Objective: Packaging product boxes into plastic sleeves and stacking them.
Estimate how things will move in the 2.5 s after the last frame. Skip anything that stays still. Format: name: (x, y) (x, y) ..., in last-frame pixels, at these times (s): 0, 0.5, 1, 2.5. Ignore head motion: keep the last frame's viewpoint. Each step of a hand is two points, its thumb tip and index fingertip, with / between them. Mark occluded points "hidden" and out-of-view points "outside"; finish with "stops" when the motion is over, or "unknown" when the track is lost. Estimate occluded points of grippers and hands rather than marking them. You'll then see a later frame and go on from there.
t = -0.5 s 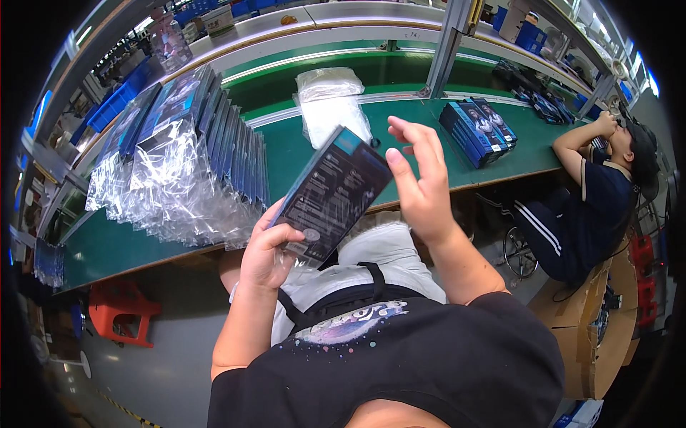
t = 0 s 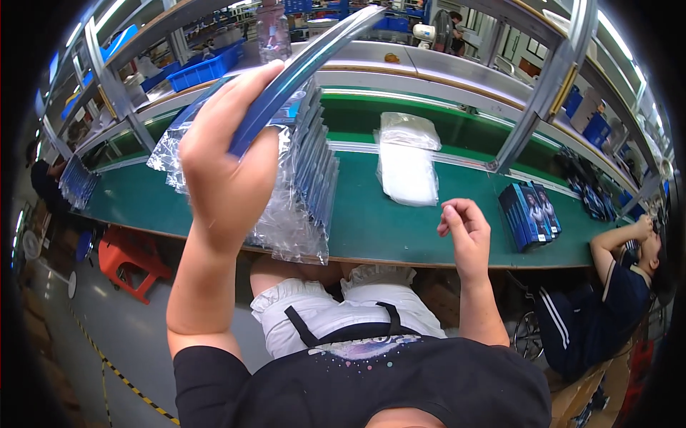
blue and black product box in clear plastic sleeve: (297, 73) (261, 103) stops
left hand: (257, 130)/(273, 74) (268, 71)/(233, 48) (167, 120)/(197, 116) (174, 156)/(193, 144)
right hand: (448, 208)/(444, 207) (390, 186)/(387, 173) (354, 117)/(347, 128) (320, 143)/(317, 173)

